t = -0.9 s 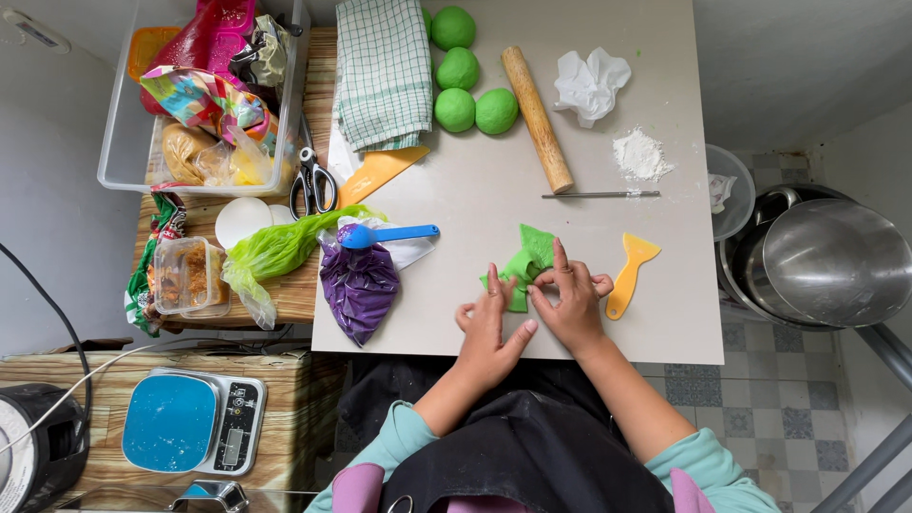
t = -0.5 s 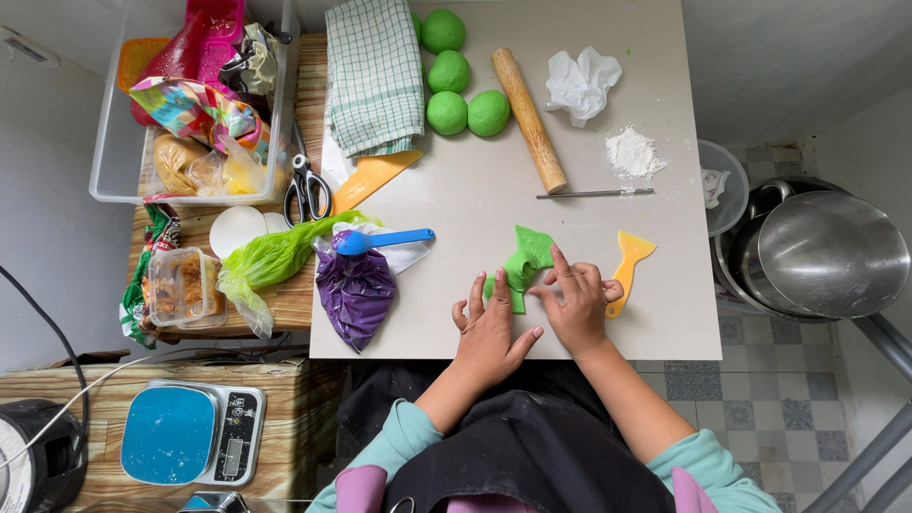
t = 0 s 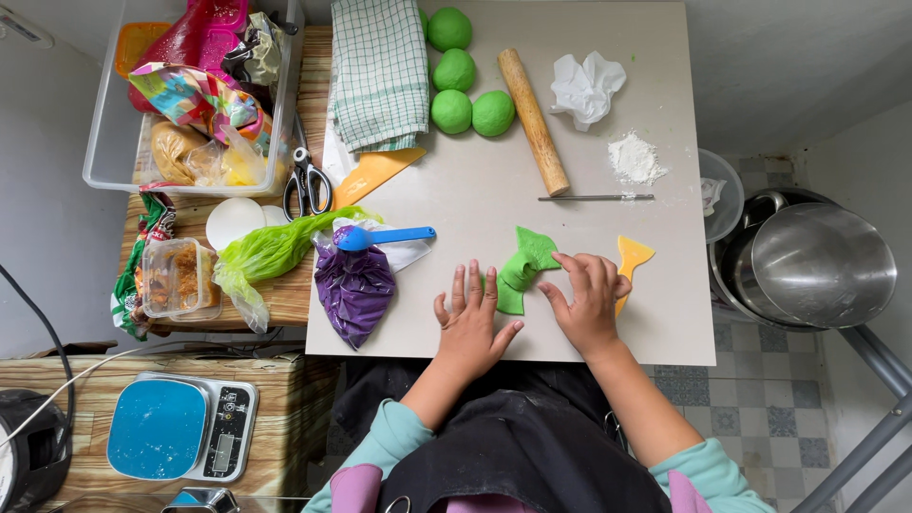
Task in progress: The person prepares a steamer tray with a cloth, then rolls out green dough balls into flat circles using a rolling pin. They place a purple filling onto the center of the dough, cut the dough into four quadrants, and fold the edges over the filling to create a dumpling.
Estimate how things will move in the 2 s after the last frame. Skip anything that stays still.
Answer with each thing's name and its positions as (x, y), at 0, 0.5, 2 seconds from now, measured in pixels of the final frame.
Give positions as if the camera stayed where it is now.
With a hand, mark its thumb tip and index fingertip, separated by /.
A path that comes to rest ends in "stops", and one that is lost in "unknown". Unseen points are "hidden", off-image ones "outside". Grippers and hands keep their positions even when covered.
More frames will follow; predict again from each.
left hand: (524, 326)/(490, 270) (484, 337)/(463, 278) (460, 334)/(446, 285)
right hand: (538, 287)/(554, 255) (488, 357)/(486, 292) (455, 347)/(467, 271)

